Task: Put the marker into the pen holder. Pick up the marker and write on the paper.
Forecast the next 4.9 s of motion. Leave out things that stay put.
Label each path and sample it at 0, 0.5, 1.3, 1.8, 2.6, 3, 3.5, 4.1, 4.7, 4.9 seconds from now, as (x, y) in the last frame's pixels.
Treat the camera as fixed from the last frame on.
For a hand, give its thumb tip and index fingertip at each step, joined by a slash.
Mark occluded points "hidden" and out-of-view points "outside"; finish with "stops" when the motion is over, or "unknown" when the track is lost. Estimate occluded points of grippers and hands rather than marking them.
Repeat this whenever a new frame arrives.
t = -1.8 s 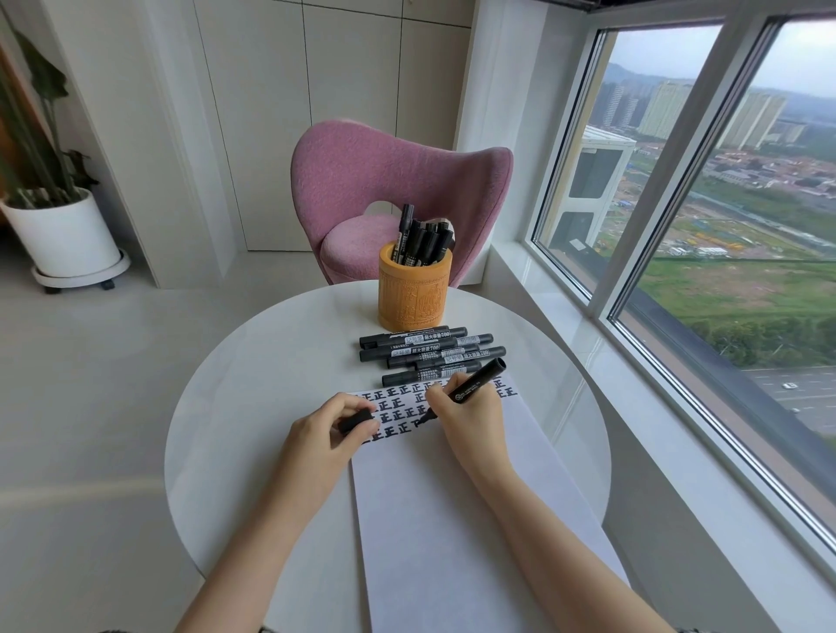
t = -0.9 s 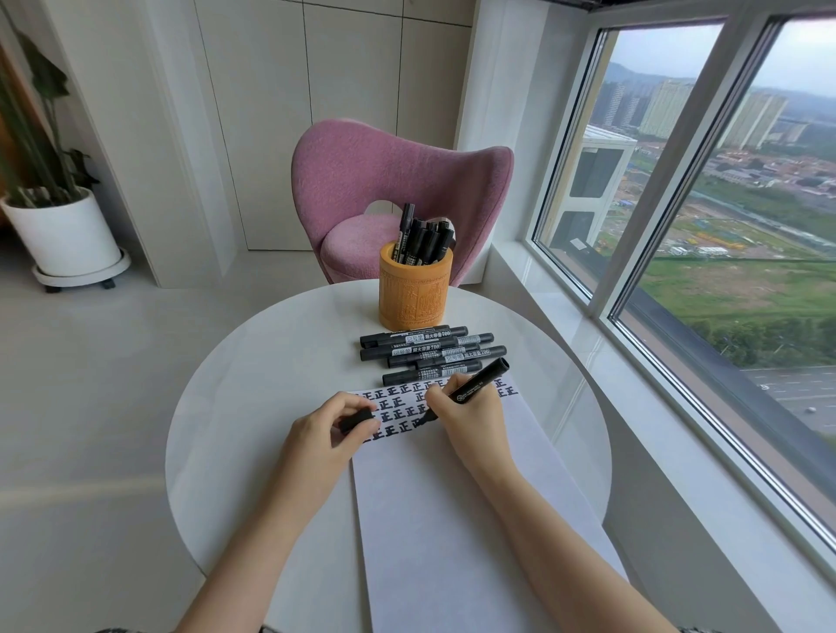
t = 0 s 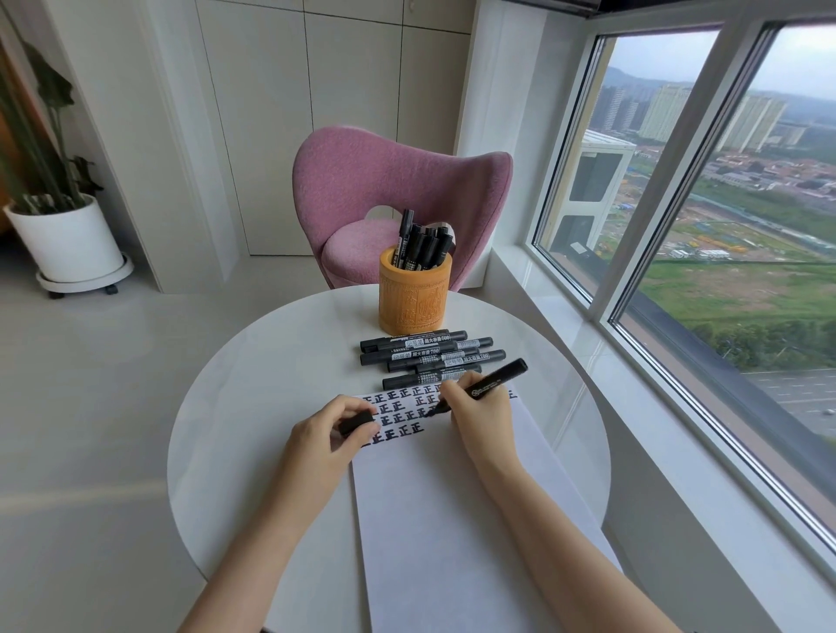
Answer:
black marker: (478, 388) (464, 380) (435, 388) (403, 368) (438, 217) (426, 240) hidden hidden hidden hidden
black marker with grey label: (430, 377) (430, 377) (430, 377) (430, 377) (430, 377) (430, 377) (433, 375) (453, 360) (453, 368) (456, 374)
black marker cap: (355, 423) (366, 408) hidden hidden hidden hidden hidden hidden hidden hidden
left hand: (375, 426)/(377, 418) (387, 416)/(377, 402) (405, 408)/(400, 397) (390, 359)/(390, 371) (380, 369)/(384, 368) (382, 373)/(386, 365) (400, 383)/(401, 373) (401, 375)/(409, 364) (426, 380)/(423, 416) (425, 389)/(410, 422)
right hand: (444, 388)/(459, 401) (428, 360)/(449, 385) (403, 369)/(439, 396) (390, 382)/(396, 361) (444, 212)/(465, 181) (429, 239)/(429, 218) (439, 263)/(433, 232) (422, 337)/(434, 364) (415, 368)/(442, 385) (415, 378)/(444, 394)

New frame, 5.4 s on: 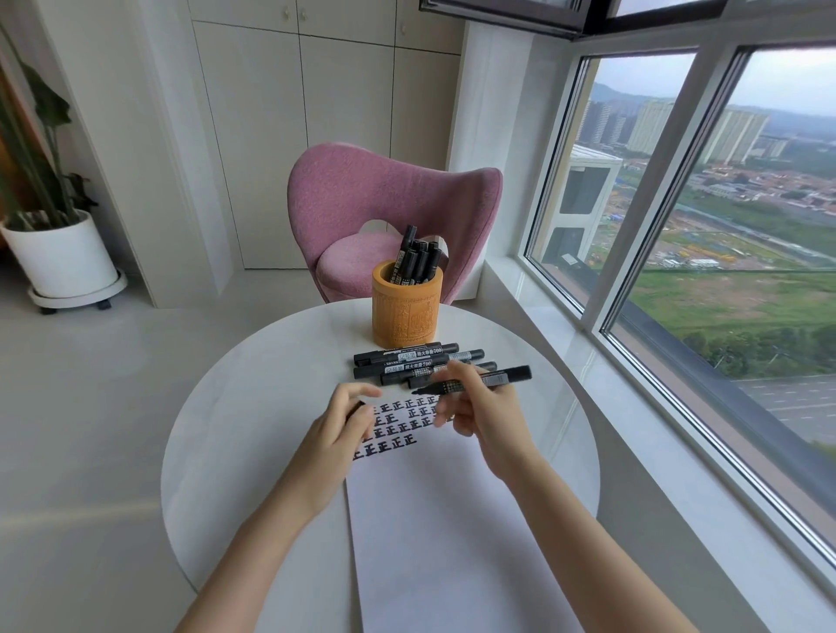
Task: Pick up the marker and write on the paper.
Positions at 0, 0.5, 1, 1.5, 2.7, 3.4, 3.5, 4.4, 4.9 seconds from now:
black marker with grey label: (474, 381) (470, 399) (464, 402) (464, 402) (465, 403) (463, 404) (466, 403) (474, 401) (464, 390)
black marker cap: (355, 411) (356, 429) (356, 431) (355, 433) (356, 434) (355, 434) (356, 434) (355, 432) (368, 416)
left hand: (373, 405)/(383, 398) (376, 427)/(374, 421) (375, 431)/(374, 425) (375, 431)/(375, 427) (375, 433)/(373, 428) (375, 432)/(373, 428) (375, 433)/(373, 427) (375, 432)/(375, 427) (388, 420)/(382, 404)
right hand: (447, 366)/(436, 382) (434, 395)/(455, 421) (432, 399)/(453, 424) (436, 401)/(457, 424) (437, 405)/(454, 420) (432, 408)/(450, 425) (435, 408)/(451, 425) (444, 403)/(459, 422) (427, 372)/(458, 398)

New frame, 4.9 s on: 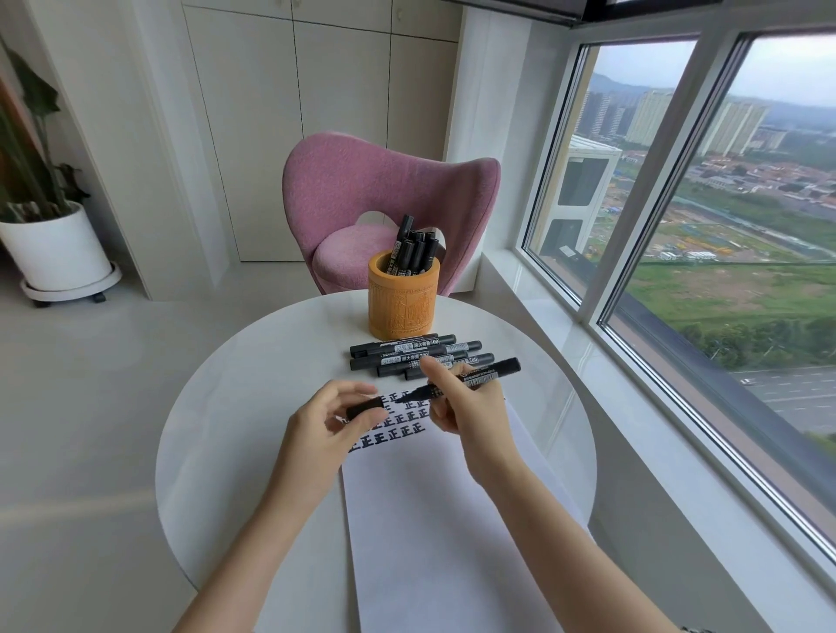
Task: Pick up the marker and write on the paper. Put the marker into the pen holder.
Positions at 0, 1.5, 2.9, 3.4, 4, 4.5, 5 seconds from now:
black marker with grey label: (461, 381) (399, 306) (390, 251) hidden hidden hidden hidden
black marker with white lettering: (409, 367) (409, 367) (409, 367) (409, 367) (427, 368) (423, 384) (454, 377)
left hand: (384, 411)/(378, 395) (378, 289)/(381, 305) (393, 287)/(388, 258) (379, 298)/(388, 279) (391, 382)/(405, 376) (417, 390)/(413, 352) (424, 388)/(427, 382)
right hand: (423, 363)/(455, 389) (400, 294)/(399, 244) (394, 243)/(394, 243) (436, 266)/(428, 250) (445, 374)/(444, 362) (418, 386)/(422, 377) (422, 364)/(437, 389)

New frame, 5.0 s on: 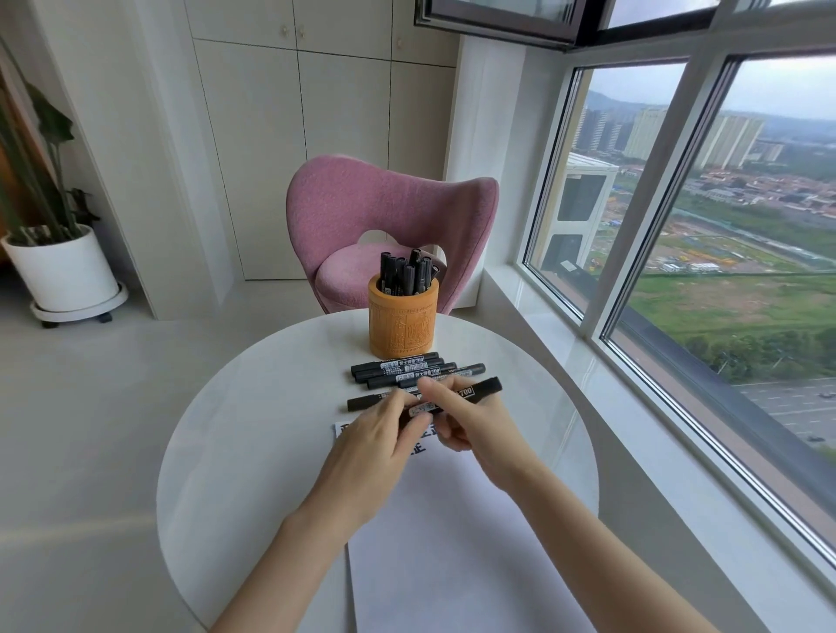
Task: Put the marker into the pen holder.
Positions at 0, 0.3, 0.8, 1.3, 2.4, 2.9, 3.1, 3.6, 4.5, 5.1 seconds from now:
black marker with white lettering: (451, 398) (445, 405) (471, 389) (476, 409) stops
black marker cap: hidden hidden (364, 422) (361, 443) stops
left hand: (423, 408)/(426, 402) (426, 415)/(431, 417) (378, 419)/(390, 412) (383, 447)/(391, 435) stops
right hand: (421, 384)/(435, 409) (416, 396)/(438, 417) (455, 373)/(438, 390) (447, 409)/(461, 432) (448, 410)/(462, 432) (445, 415)/(459, 436) (448, 413)/(462, 435) (447, 411)/(462, 433) (444, 416)/(459, 436) (450, 416)/(469, 433)

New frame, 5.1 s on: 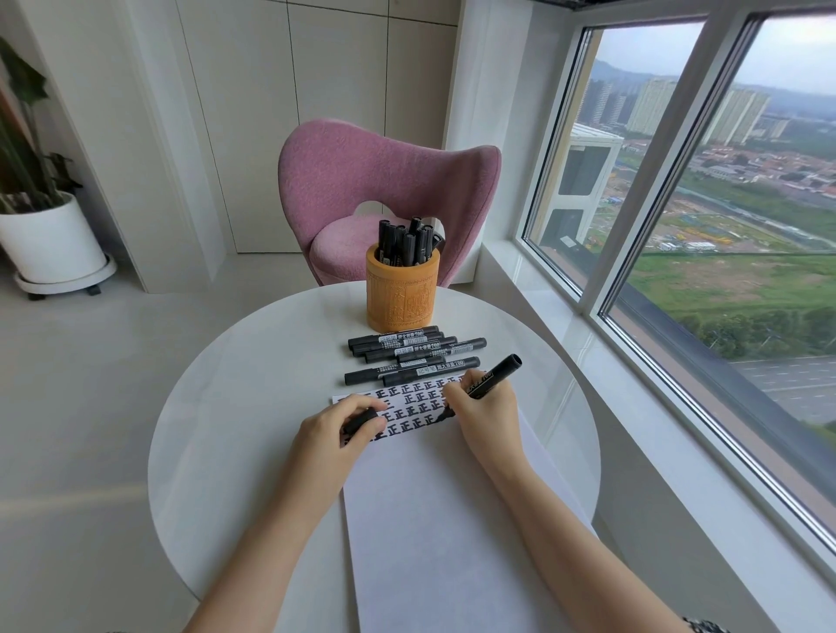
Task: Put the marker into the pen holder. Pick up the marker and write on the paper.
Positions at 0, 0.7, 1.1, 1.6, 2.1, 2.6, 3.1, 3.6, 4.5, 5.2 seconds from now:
black marker with white lettering: (481, 386) (471, 377) (443, 386) (431, 378) (397, 352) (412, 240) (403, 233) (407, 244) hidden hidden
black marker with white lettering: (385, 373) (385, 373) (385, 373) (385, 373) (385, 373) (385, 373) (385, 373) (385, 373) (406, 353) (467, 379)
left hand: (382, 423)/(388, 413) (389, 413)/(383, 400) (413, 416)/(407, 398) (406, 393)/(402, 376) (404, 346)/(389, 355) (383, 356)/(389, 358) (369, 365)/(379, 365) (371, 369)/(378, 363) (363, 370)/(369, 363) (437, 404)/(442, 383)
right hand: (451, 390)/(471, 408) (431, 361)/(471, 384) (414, 372)/(444, 392) (404, 348)/(421, 384) (384, 367)/(388, 342) (416, 228)/(434, 193) (402, 231)/(405, 213) (409, 245)/(399, 216) (446, 363)/(430, 364) (421, 378)/(439, 393)

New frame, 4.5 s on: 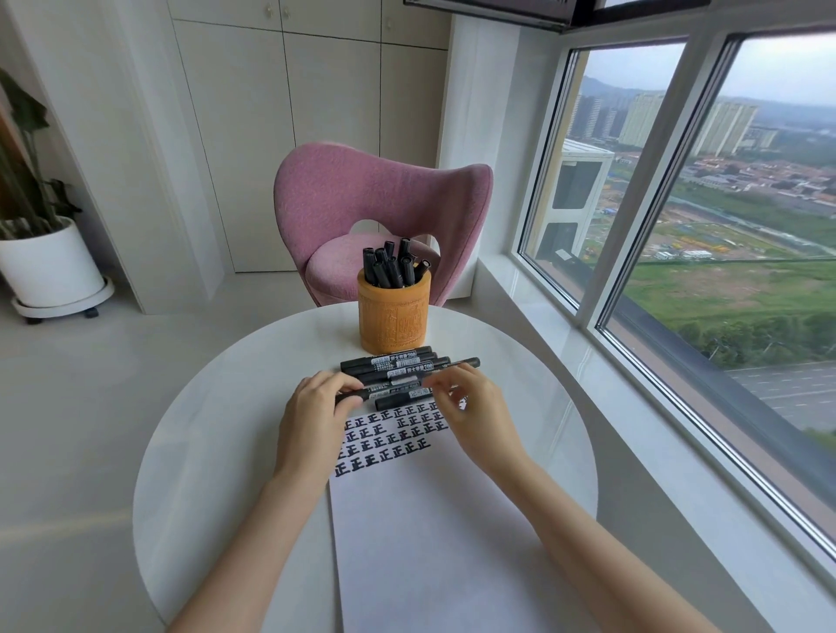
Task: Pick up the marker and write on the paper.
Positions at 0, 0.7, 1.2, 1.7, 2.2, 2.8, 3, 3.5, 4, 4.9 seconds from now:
black marker with white lettering: (387, 388) (441, 417) (440, 422) (479, 409) (480, 410) (471, 414) stops
left hand: (354, 394)/(361, 387) (428, 431)/(433, 407) (428, 431)/(428, 444) (381, 436)/(375, 426) (379, 445)/(381, 437) stops
right hand: (438, 386)/(422, 387) (412, 403)/(430, 419) (409, 405)/(430, 427) (436, 386)/(463, 416) (455, 403)/(467, 422) (445, 403)/(464, 422) (452, 403)/(468, 420) (450, 406)/(467, 423) stops

